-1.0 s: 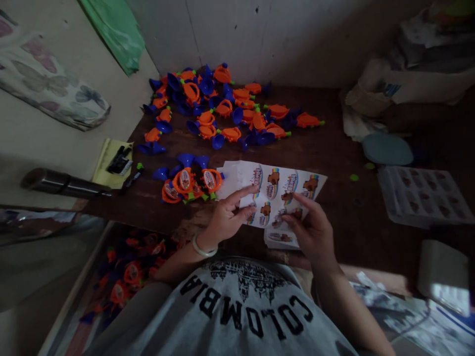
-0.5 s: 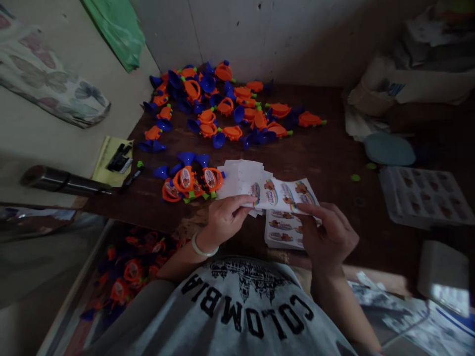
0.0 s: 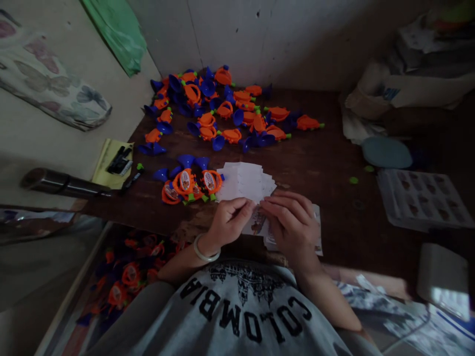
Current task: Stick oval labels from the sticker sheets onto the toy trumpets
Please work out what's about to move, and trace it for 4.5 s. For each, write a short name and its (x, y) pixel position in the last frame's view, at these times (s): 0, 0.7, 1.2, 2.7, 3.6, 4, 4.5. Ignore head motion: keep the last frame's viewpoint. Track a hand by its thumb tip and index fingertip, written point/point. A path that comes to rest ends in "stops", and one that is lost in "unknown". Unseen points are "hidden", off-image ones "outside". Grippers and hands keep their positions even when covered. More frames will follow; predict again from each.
sticker sheet: (259, 221) (260, 197) (254, 188) (244, 165) stops
orange and blue toy trumpet: (258, 124) (258, 124) (258, 124) (249, 191) (248, 192) (248, 191) (272, 172)
oval label: hidden hidden (264, 153) (262, 195) (257, 195) (257, 195) hidden
oval label: hidden hidden hidden (318, 147) (332, 141) (345, 140) (345, 146)
left hand: (258, 204)/(253, 218) (243, 189)/(248, 193) (242, 181)/(246, 178) (261, 208)/(251, 177) (256, 205)/(246, 185) (256, 206)/(247, 185) (270, 207)/(257, 171)
right hand: (263, 208)/(259, 206) (267, 205)/(271, 191) (269, 173)/(261, 161) (271, 192)/(333, 161) (271, 187)/(333, 154) (275, 179)/(348, 153) (272, 190)/(325, 166)

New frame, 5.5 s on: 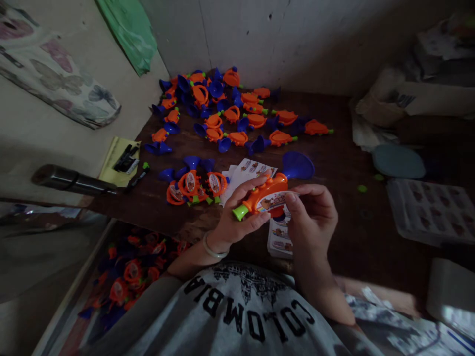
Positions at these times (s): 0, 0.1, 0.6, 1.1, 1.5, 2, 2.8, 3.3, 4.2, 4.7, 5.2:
sticker sheet: (251, 170) (251, 170) (251, 170) (251, 170) (251, 170) (252, 176) (230, 189) (237, 185) (245, 180) (246, 178) (236, 173)
orange and blue toy trumpet: (267, 193) (267, 193) (266, 191) (227, 185) (183, 183) (175, 186) stops
orange and blue toy trumpet: (278, 138) (278, 138) (278, 138) (278, 138) (278, 138) (278, 138) (278, 138) (278, 138) (278, 138) (280, 136) (257, 207)
oval label: (273, 201) (273, 201) (269, 200) (236, 190) (200, 186) (174, 184) stops
oval label: hidden hidden hidden hidden hidden hidden hidden (282, 200) (275, 132) (273, 115) (256, 150)
left hand: (270, 218)/(265, 179) (268, 217)/(264, 180) (267, 214)/(266, 186) (231, 202)/(229, 182) (203, 193)/(198, 177) (253, 208)/(257, 198) (247, 199)/(250, 189) unknown
right hand: (284, 193)/(292, 193) (283, 192)/(291, 193) (278, 191)/(284, 191) (286, 183)/(325, 159) (275, 192)/(275, 180) (274, 177)/(280, 169) (263, 197)/(264, 195) (275, 219)/(278, 208) (259, 230)/(263, 213) (267, 142)/(268, 120) (262, 201)/(252, 173)

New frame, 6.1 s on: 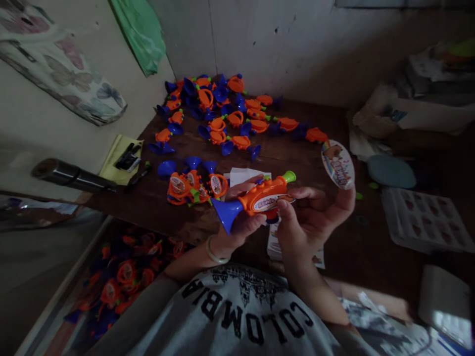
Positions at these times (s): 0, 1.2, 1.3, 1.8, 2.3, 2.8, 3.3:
oval label: (270, 203) (265, 204) (265, 204) (261, 197) hidden hidden hidden
oval label: (338, 164) (338, 157) (336, 157) (316, 145) (290, 175) (267, 200) (265, 201)
left hand: (263, 219)/(251, 190) (264, 212)/(256, 194) (263, 211)/(256, 193) (254, 199)/(251, 179) (261, 208)/(254, 182) (259, 215)/(253, 183) (261, 209)/(256, 188)
right hand: (277, 201)/(347, 182) (280, 193)/(344, 172) (280, 192)/(343, 172) (281, 184)/(332, 155) unknown

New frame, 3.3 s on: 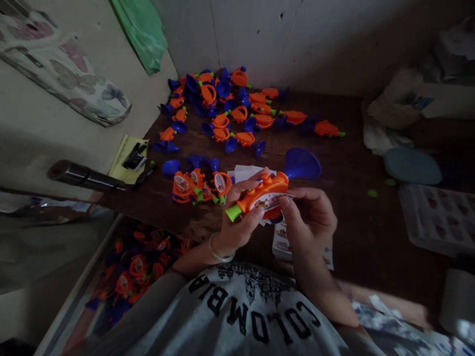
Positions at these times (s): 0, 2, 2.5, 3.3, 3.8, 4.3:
sticker sheet: (248, 172) (248, 172) (248, 172) (252, 199) (252, 218) (257, 213)
bunch of labelled toy trumpets: (205, 181) hidden (122, 291) stops
right hand: (279, 198)/(286, 195) (213, 202)/(207, 187) (254, 193)/(250, 168) (272, 181)/(271, 165) (273, 191)/(284, 176) (275, 202)/(269, 200)

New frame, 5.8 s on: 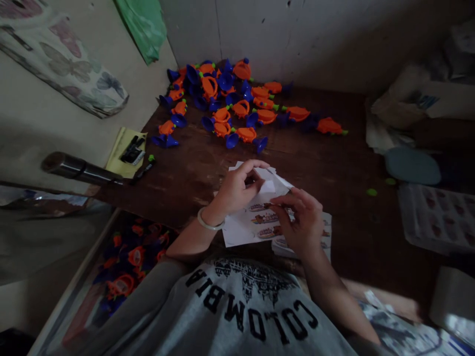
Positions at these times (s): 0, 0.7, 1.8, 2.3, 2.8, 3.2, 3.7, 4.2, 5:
sticker sheet: (254, 215) (240, 170) stops
orange and blue toy trumpet: (246, 134) (245, 136) (259, 180) (263, 185) (263, 186) (261, 186) (260, 185) (259, 186) (267, 184)
oval label: (264, 208) hidden (268, 195) (268, 192) (268, 194) (267, 191) (266, 190) (263, 191) hidden
oval label: (276, 179) (288, 186) (296, 133) (313, 139) (320, 141) (319, 134) (313, 135) (348, 126) (278, 193)
left hand: (263, 181)/(269, 168) (256, 152)/(261, 138) (258, 189)/(262, 177) (265, 203)/(256, 183) (263, 202)/(255, 187) (265, 202)/(256, 187) (263, 201)/(253, 187) (260, 190)/(250, 180) (267, 203)/(260, 171)
right hand: (274, 206)/(285, 190) (280, 217)/(305, 205) (282, 189)/(325, 160) (281, 190)/(332, 161) (282, 191)/(333, 166) (280, 187)/(327, 158) (277, 186)/(319, 157) (287, 178)/(348, 148) (290, 200)/(299, 194)

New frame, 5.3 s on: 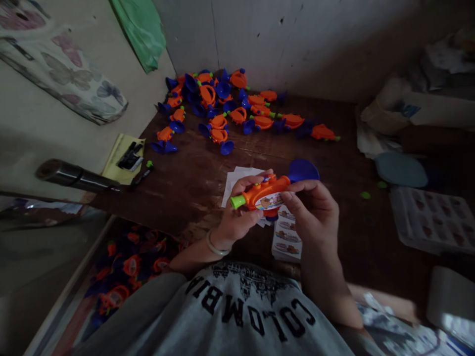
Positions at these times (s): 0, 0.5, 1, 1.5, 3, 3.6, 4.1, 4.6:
sticker sheet: (238, 179) (238, 179) (238, 179) (238, 179) (257, 202) (256, 202) (258, 196) (248, 191)
orange and blue toy trumpet: (269, 192) (269, 192) (270, 191) (206, 177) (187, 177) stops
oval label: (270, 201) (269, 200) (271, 200) hidden (187, 176) stops
oval label: hidden hidden hidden (264, 204) (264, 211) (286, 187) hidden hidden
oval label: hidden hidden hidden (266, 214) hidden (267, 216) (269, 213) (266, 228)
left hand: (266, 215)/(261, 182) (267, 215)/(262, 184) (265, 209)/(260, 188) (214, 186)/(213, 172) (254, 180)/(256, 176) (249, 173)/(250, 171) (251, 173)/(251, 171) (250, 166)/(252, 166)
right hand: (281, 192)/(289, 193) (280, 193)/(288, 193) (277, 193)/(282, 192) (287, 190)/(295, 181) (281, 212)/(273, 214) (279, 214)/(291, 195) (281, 211)/(285, 196) (275, 232)/(266, 232)

